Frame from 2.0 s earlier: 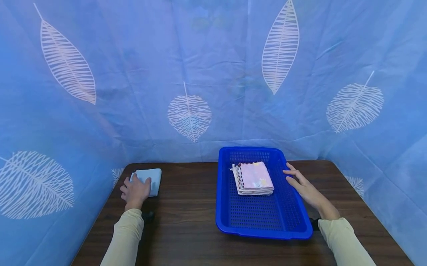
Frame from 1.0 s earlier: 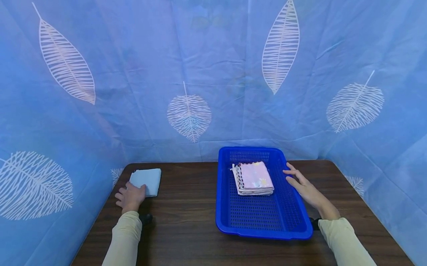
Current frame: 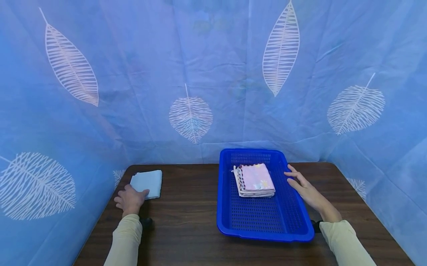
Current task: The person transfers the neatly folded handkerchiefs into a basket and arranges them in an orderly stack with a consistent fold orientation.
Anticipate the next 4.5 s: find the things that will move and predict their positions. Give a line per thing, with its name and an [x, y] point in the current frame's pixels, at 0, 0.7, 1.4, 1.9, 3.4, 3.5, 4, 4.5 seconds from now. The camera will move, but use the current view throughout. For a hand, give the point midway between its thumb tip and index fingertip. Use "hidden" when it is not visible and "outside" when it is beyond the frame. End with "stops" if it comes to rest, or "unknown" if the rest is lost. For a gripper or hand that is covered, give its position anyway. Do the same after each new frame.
folded light blue handkerchief: [147, 184] [145, 184] [146, 185] [147, 184] [158, 178] [158, 176] [161, 173] [166, 169]
left hand: [143, 191] [141, 193] [143, 190] [143, 188] [154, 180] [155, 178] [157, 175] [161, 171]

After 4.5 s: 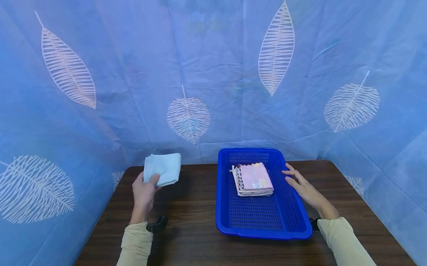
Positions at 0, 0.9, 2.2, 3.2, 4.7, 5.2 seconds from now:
folded light blue handkerchief: [163, 169] [171, 160] [196, 155] [218, 155] [245, 154] [249, 152]
left hand: [160, 171] [170, 162] [192, 157] [214, 155] [241, 155] [245, 154]

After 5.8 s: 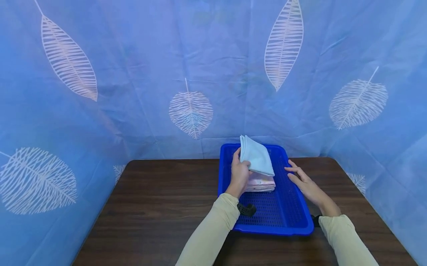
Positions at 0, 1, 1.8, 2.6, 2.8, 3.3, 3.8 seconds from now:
folded light blue handkerchief: [256, 157] [257, 163] [257, 170] stops
left hand: [249, 155] [250, 160] [250, 165] [245, 166] [247, 170] [248, 165] [255, 161]

